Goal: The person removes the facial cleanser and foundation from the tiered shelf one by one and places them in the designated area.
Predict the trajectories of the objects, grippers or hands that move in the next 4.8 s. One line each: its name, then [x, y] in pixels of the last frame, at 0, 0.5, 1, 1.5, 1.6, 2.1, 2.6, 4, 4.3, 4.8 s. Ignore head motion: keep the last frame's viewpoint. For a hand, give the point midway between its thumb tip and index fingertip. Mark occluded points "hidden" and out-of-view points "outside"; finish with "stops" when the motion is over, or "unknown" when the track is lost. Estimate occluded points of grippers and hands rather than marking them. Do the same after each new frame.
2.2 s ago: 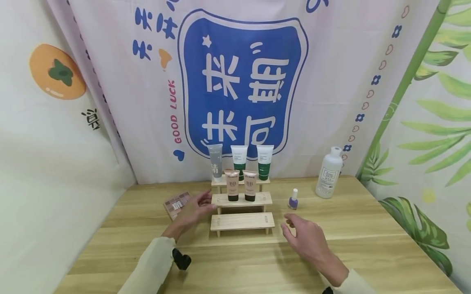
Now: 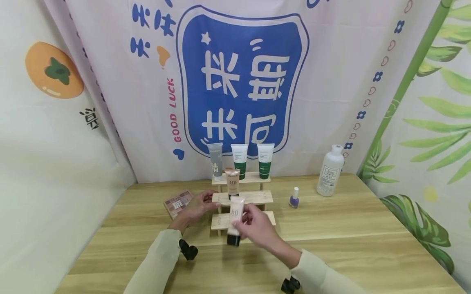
beige BB cream tube with black cap: [235, 220] [217, 271] [213, 272] stops
beige BB cream tube with black cap: [233, 183] [233, 183] [233, 183] [233, 183] [233, 183] [233, 183] [233, 184] [232, 266] [228, 267] [228, 268]
right hand: [229, 217] [210, 269] [206, 272] [206, 267] [206, 267] [220, 214] [227, 184] [225, 262] [223, 264] [221, 259]

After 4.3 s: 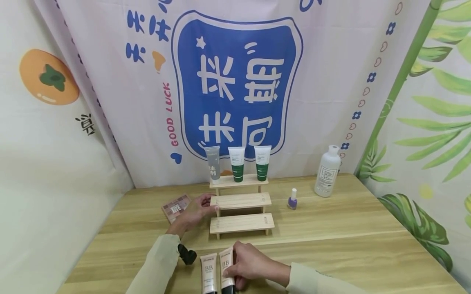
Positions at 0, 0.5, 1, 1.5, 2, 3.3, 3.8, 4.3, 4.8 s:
white and green facial cleanser tube: [262, 163] [262, 163] [262, 163] [262, 163] [260, 163] [250, 271] stops
right hand: [222, 268] [220, 262] [227, 234] [260, 160] [257, 161] [243, 257] [239, 257] [238, 259] [245, 189]

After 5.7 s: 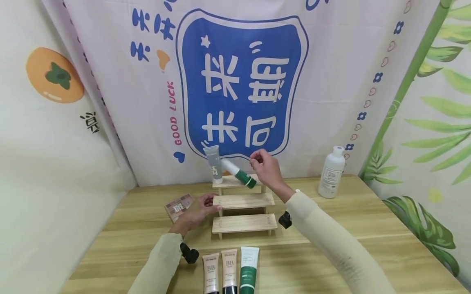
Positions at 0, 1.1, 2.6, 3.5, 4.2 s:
white and green facial cleanser tube: [239, 174] [238, 245] [257, 250] [272, 273] [271, 272]
right hand: [243, 160] [229, 200] [251, 249] [256, 292] [256, 286]

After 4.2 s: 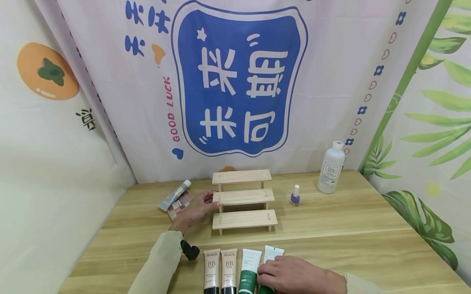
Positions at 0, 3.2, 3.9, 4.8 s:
gray facial cleanser tube: [174, 195] [175, 170] [288, 260] [293, 269]
right hand: [254, 283] [163, 169] [281, 240] [289, 251]

